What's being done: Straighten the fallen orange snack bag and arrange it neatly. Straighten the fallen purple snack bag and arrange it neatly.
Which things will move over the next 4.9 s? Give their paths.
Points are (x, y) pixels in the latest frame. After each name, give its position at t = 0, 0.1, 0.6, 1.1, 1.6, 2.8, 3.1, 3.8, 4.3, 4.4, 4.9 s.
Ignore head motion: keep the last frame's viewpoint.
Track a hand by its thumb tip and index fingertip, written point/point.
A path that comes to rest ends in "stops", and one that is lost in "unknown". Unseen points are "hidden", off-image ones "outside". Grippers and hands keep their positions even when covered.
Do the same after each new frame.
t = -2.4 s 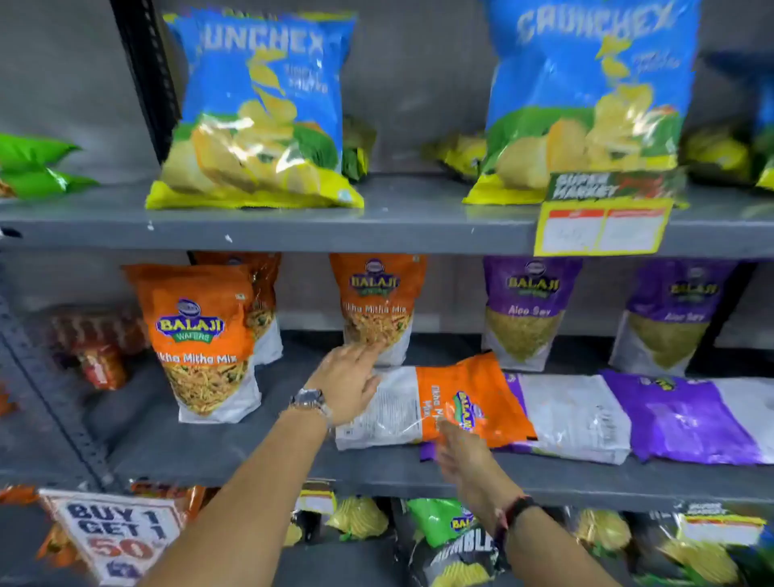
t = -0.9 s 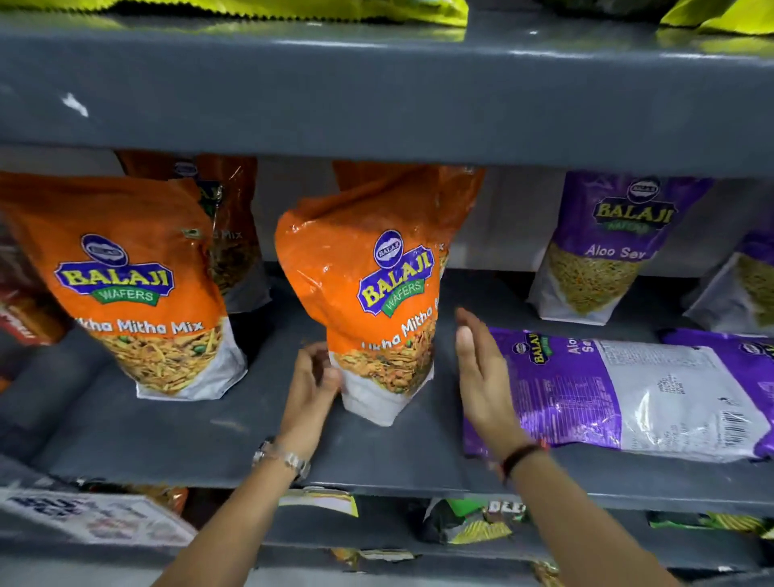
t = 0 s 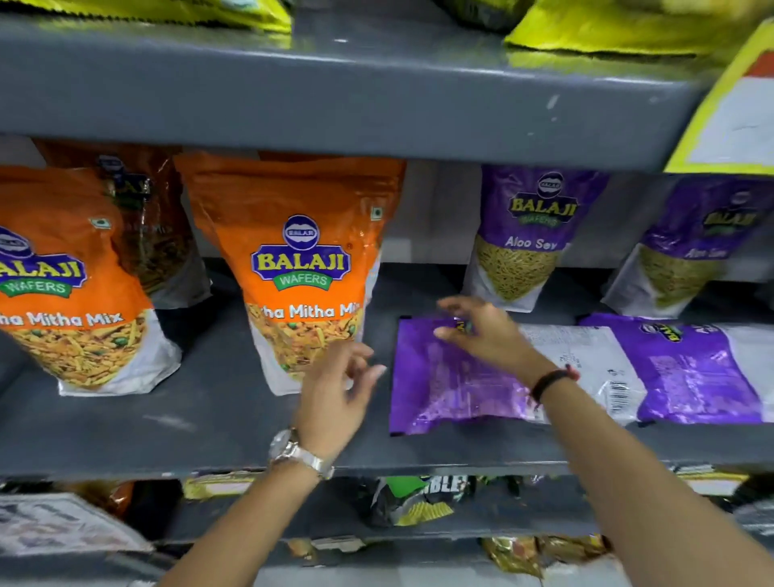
purple Balaji Aloo Sev bag: (514, 378) (512, 375) (504, 369) (527, 282) stops
purple Balaji Aloo Sev bag: (708, 369) (708, 369) (708, 369) (708, 369) (708, 369) (708, 369) (698, 371) (702, 345) (709, 304) (702, 304) (747, 315)
left hand: (389, 362)/(376, 355) (457, 395)/(447, 412) (504, 411)/(505, 411) (481, 290)/(502, 289) (477, 359)/(467, 324) (506, 331)/(454, 302) (650, 380)/(647, 373) (710, 362)/(731, 366) (741, 326)/(709, 309) (768, 393)/(702, 341) outside/(707, 341)
right hand: (434, 329)/(438, 297) (498, 324)/(491, 303) (558, 338)/(550, 332) (547, 351)/(543, 326) (538, 374)/(543, 339) (557, 342)/(578, 301) (714, 316)/(694, 301) outside/(771, 321) (745, 379)/(756, 325) (753, 391)/(741, 326) outside/(764, 332)

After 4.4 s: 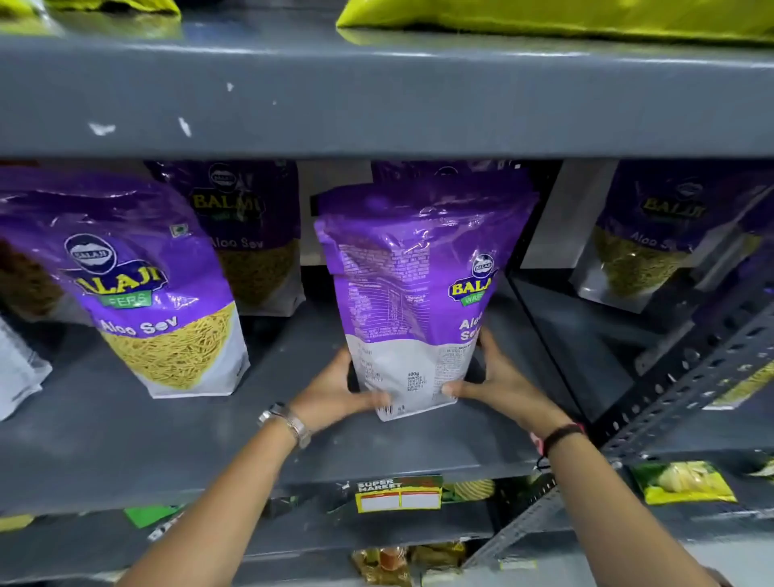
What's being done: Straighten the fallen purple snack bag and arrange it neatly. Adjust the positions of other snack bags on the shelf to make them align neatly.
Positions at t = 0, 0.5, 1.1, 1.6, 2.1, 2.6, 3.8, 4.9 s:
purple Balaji Aloo Sev bag: (131, 288) (131, 288) (131, 288) (131, 288) (131, 288) (131, 288) (223, 319) (217, 319)
purple Balaji Aloo Sev bag: (418, 299) (444, 308) (428, 290) (459, 299) (467, 304) (492, 327) stops
left hand: (404, 398)/(384, 341) (417, 385)/(379, 342) (404, 398)/(387, 355) (419, 405)/(394, 375) (426, 416)/(396, 382) (277, 392)/(247, 352) (216, 425)/(191, 385) outside
right hand: (436, 393)/(456, 321) (484, 340)/(467, 327) (430, 391)/(477, 333) (462, 411)/(477, 367) (472, 418)/(486, 376) (340, 412)/(332, 391) (249, 430)/(278, 375) (19, 429)/(86, 370)

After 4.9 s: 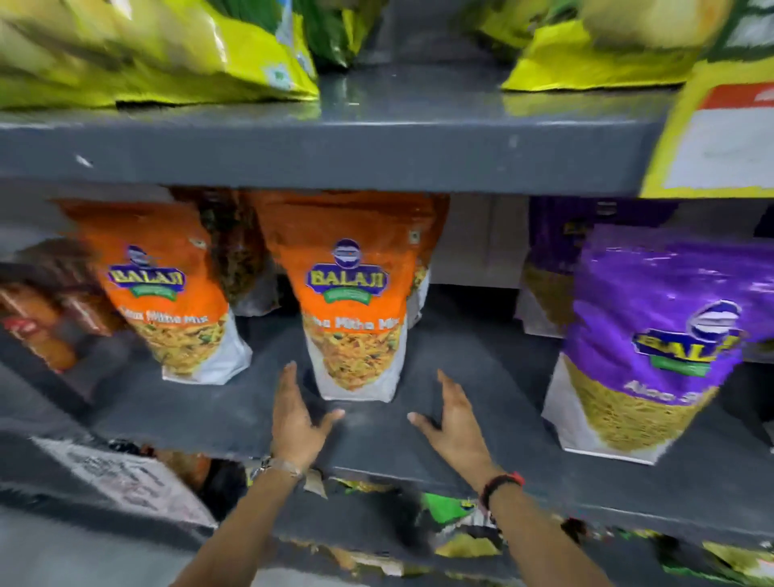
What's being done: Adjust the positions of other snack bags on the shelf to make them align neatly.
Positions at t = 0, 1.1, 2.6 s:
orange Balaji Tikha Mitha Mix bag: (348, 297) (387, 311) (386, 310)
orange Balaji Tikha Mitha Mix bag: (160, 292) (160, 292) (188, 301)
left hand: (340, 408)/(292, 363) (355, 412)/(338, 369) (174, 389)/(163, 350)
right hand: (407, 413)/(437, 369) (387, 426)/(413, 384) (188, 398)/(226, 370)

